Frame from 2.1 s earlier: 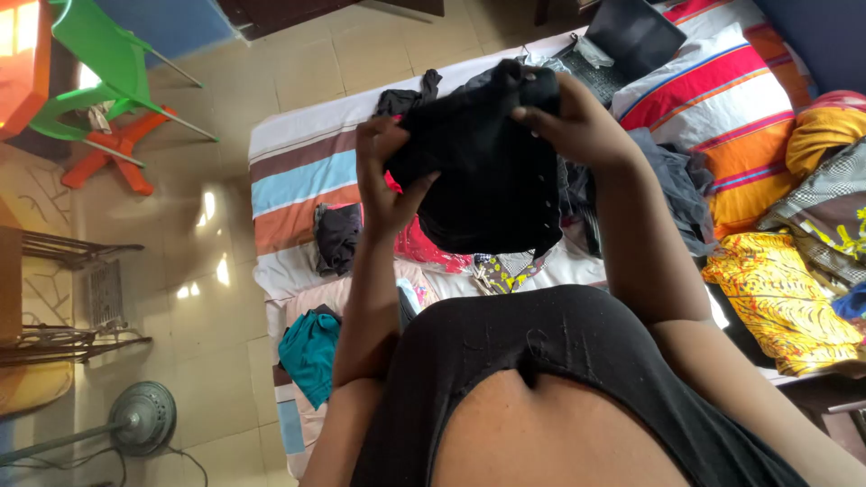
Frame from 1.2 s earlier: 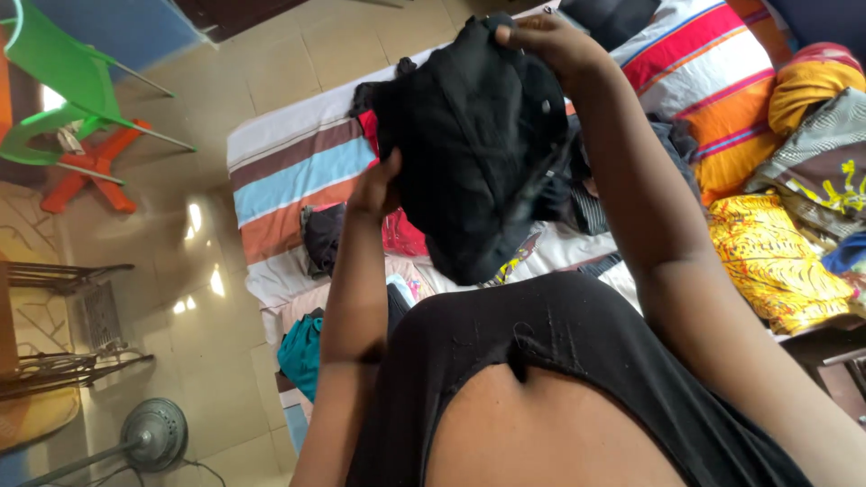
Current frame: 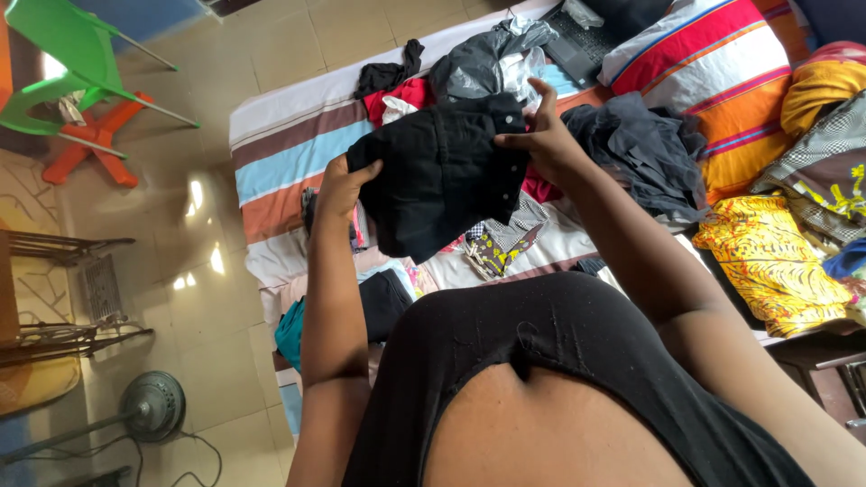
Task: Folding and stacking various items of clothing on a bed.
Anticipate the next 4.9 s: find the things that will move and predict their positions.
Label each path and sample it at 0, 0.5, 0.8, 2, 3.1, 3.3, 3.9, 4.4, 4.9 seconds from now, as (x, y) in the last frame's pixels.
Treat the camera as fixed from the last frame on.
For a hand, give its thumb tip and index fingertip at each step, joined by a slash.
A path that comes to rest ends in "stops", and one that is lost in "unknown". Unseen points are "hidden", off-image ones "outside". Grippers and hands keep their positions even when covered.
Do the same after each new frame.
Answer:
black buttoned shorts: (440, 169) (458, 162) (443, 163) (471, 167) (467, 143) (467, 140) (486, 129) (489, 137) (471, 201)
left hand: (382, 166)/(383, 149) (392, 179)/(380, 166) (369, 146)/(373, 136) (438, 171)/(407, 105) (490, 170)/(502, 134) (492, 181)/(503, 141) (492, 244)/(502, 212) (432, 193)/(445, 183) (457, 255)/(442, 240)
right hand: (500, 144)/(529, 85) (524, 163)/(514, 96) (529, 151)/(516, 119) (539, 149)/(526, 148) (514, 149)/(489, 147) (520, 145)/(486, 138) (517, 142)/(500, 148) (539, 135)/(507, 128) (490, 206)/(484, 196)

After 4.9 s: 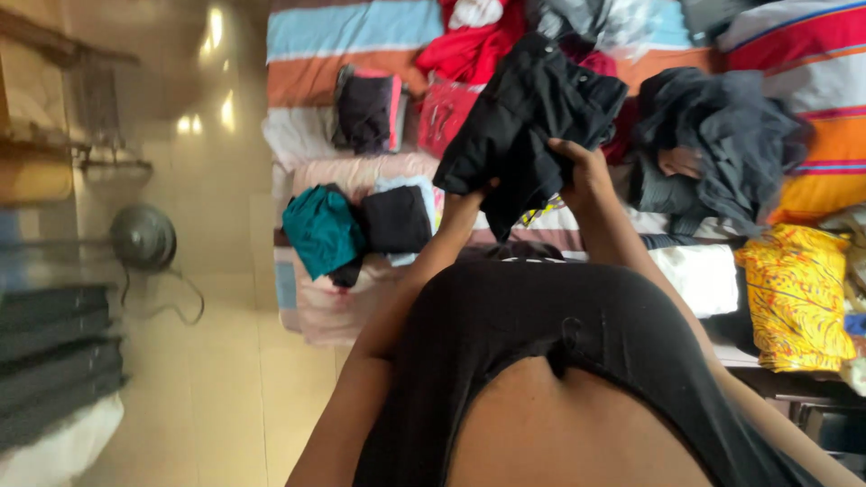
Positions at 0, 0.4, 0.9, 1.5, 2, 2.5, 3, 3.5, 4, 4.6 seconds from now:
black buttoned shorts: (530, 129) (501, 221) (479, 251) (494, 258) (511, 243) (479, 251) (460, 245) (469, 241) (451, 248) (393, 208)
stack of folded black and light blue clothes: (399, 216) (399, 216) (399, 216) (399, 216) (381, 220) (399, 228) (407, 228) (408, 214) (342, 271) (366, 245)
left hand: (493, 185)/(481, 162) (451, 228)/(447, 198) (438, 224)/(438, 223) (434, 246)/(439, 249) (371, 269)/(373, 271) (379, 265)/(389, 271) (407, 263)/(394, 269) (412, 253)/(397, 250) (354, 305)/(360, 299) (355, 280)/(356, 273)
right hand: (554, 143)/(549, 128) (524, 207)/(522, 199) (492, 229)/(488, 236) (507, 258)/(507, 248) (523, 247)/(530, 228) (491, 255)/(495, 234) (457, 252)/(461, 231) (465, 248)/(472, 226) (459, 247)/(459, 231) (423, 218)/(429, 208)

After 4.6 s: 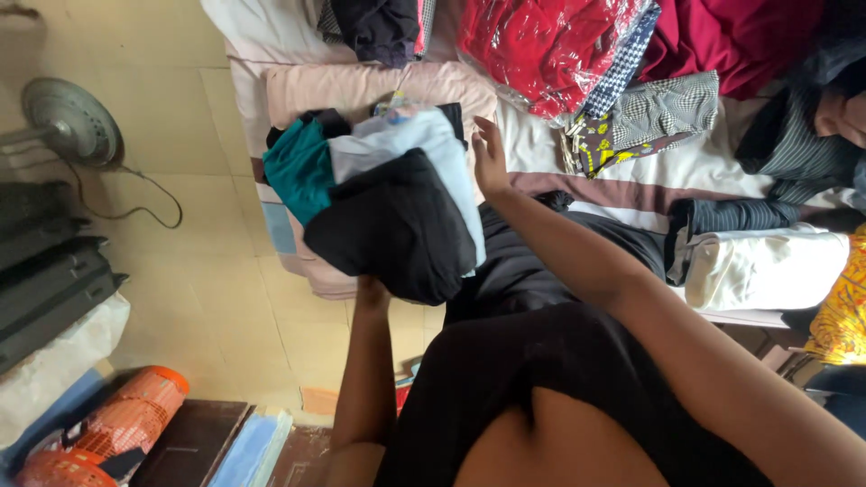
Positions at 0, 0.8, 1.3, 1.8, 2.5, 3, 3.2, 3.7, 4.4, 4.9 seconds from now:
stack of folded black and light blue clothes: (399, 216) (428, 192) (426, 176) (427, 156) stops
red garment in clear plastic bag: (552, 47) (552, 47) (552, 47) (552, 47) (552, 47) (552, 47) outside (560, 84) (575, 153) (589, 154)
left hand: (381, 239)/(379, 215) (408, 222)/(395, 199) (402, 202)/(398, 190) (401, 216)/(365, 209) (426, 191)/(392, 164) (472, 211)/(455, 172) (500, 215)/(493, 175) (516, 215)/(520, 185) (522, 131)/(495, 102) (548, 147)/(536, 138)
right hand: (473, 137)/(483, 118) (459, 156)/(459, 146) (472, 157)/(466, 154) (413, 223)/(407, 169) (495, 194)/(489, 161) (585, 103)/(578, 98) (563, 74)/(575, 48) (562, 127)/(557, 119) (594, 174)/(588, 175) (596, 176)/(593, 165)

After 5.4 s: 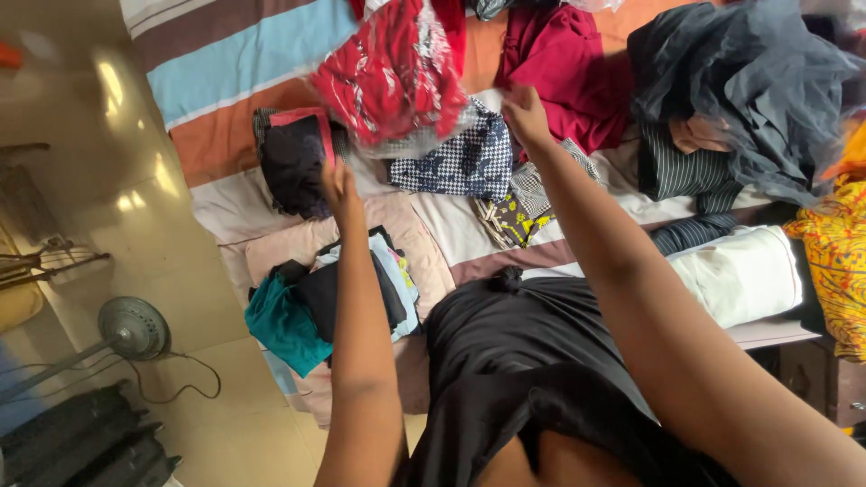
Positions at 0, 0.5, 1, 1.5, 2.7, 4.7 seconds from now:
red garment in clear plastic bag: (392, 74) (385, 58) stops
navy and white houndstooth garment: (457, 158) (452, 132) (531, 347) outside outside hidden
left hand: (347, 168)/(330, 157) (459, 328)/(453, 309) (455, 276)/(487, 268) (487, 287)/(501, 243) (578, 414)/(606, 431) unknown
right hand: (503, 108)/(511, 90) (478, 161)/(488, 155) (545, 312)/(537, 302) (695, 371)/(712, 317) (649, 355)/(652, 299) unknown

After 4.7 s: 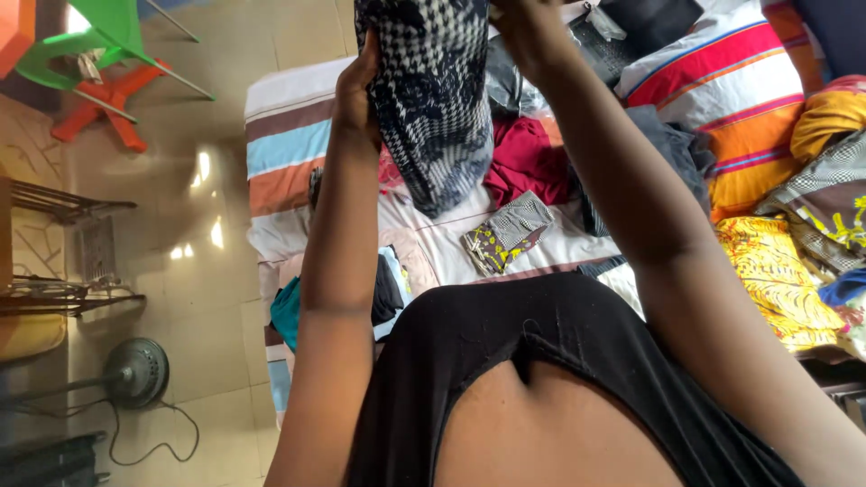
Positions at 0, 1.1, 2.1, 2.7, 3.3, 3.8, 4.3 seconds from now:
navy and white houndstooth garment: (430, 97) (453, 117) (426, 118) (431, 137) (500, 153) (528, 140) (524, 255)
left hand: (370, 36)/(412, 28) (376, 102)/(423, 80) (343, 79)/(382, 58) (339, 101)/(384, 84) (470, 142)/(442, 124) (316, 80)/(305, 48) (344, 212)/(357, 196)

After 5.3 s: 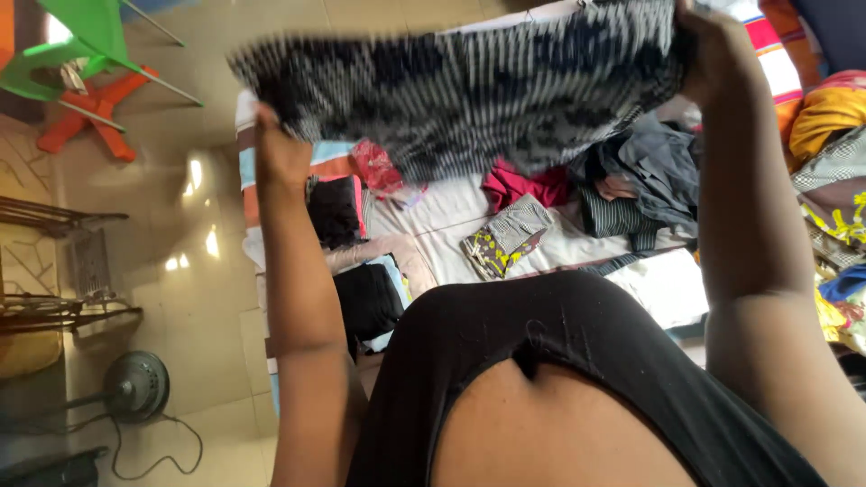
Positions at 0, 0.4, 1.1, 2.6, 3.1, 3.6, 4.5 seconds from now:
navy and white houndstooth garment: (474, 95) (492, 69) (459, 142) (482, 133) (438, 183) (506, 197) (462, 202)
left hand: (285, 95)/(298, 77) (292, 77)/(298, 93) (284, 93)/(277, 85) (388, 127)/(423, 127) (304, 104)/(339, 85) (423, 196)/(445, 179) (426, 213)/(419, 187)
right hand: (674, 5)/(662, 14) outside outside/(619, 5) (576, 59)/(551, 44) (501, 194)/(477, 162) (509, 160)/(499, 162) (512, 201)/(521, 137)

